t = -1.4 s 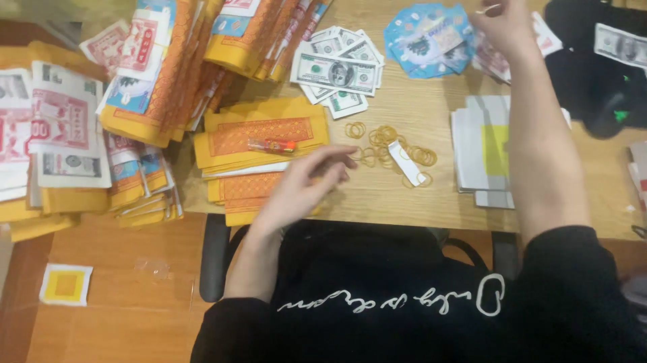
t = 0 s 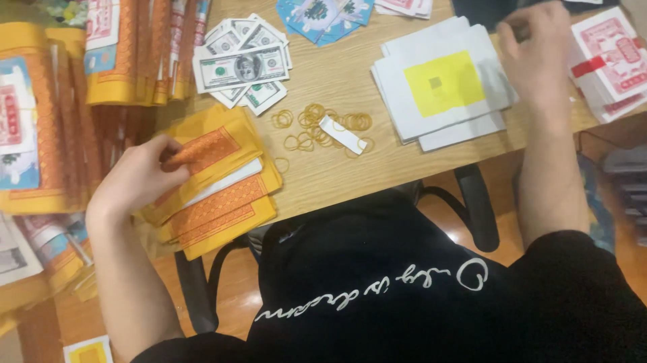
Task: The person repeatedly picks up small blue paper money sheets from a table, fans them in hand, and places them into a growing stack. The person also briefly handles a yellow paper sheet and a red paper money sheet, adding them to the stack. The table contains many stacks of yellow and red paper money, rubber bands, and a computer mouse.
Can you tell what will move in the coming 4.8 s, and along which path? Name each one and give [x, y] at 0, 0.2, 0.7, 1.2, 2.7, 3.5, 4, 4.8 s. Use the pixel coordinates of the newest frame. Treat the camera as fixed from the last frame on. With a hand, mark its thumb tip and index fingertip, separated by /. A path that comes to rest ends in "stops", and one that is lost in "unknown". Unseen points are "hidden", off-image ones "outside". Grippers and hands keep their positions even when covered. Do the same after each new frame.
folded stack of yellow paper sheets: [202, 159] [196, 159] [148, 156] [181, 139] [143, 158] [149, 162] [171, 166] [254, 123]
blue paper money sheet: hidden hidden hidden [324, 1] [172, 158] [164, 160] [200, 165] [277, 133]
imitation hundred-dollar bill: [241, 69] [241, 69] [241, 69] [241, 69] [241, 69] [216, 53] [217, 116] hidden
left hand: [184, 172]/[182, 164] [177, 181]/[172, 169] [153, 172]/[138, 141] [175, 155]/[169, 124] [165, 164]/[146, 153] [156, 165]/[149, 149] [193, 165]/[169, 142] [260, 138]/[245, 115]

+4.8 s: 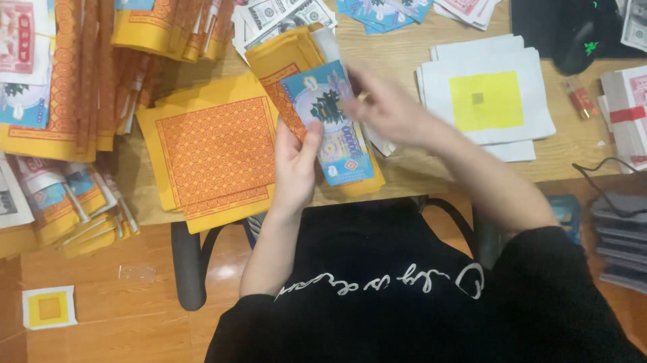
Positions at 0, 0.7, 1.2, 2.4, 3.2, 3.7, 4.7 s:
folded stack of yellow paper sheets: [311, 107] [282, 118] [303, 124] [359, 122] [300, 131] [316, 139] [304, 133]
blue paper money sheet: [329, 121] [292, 128] [313, 129] [367, 143] [310, 147] [321, 156] [308, 148]
red paper money sheet: hidden hidden outside [365, 158] [315, 149] [325, 157] [405, 75]
left hand: [310, 123]/[297, 95] [281, 126]/[278, 111] [299, 115]/[273, 108] [342, 153]/[321, 109] [292, 139]/[286, 124] [324, 160]/[299, 119] [300, 149]/[294, 122]

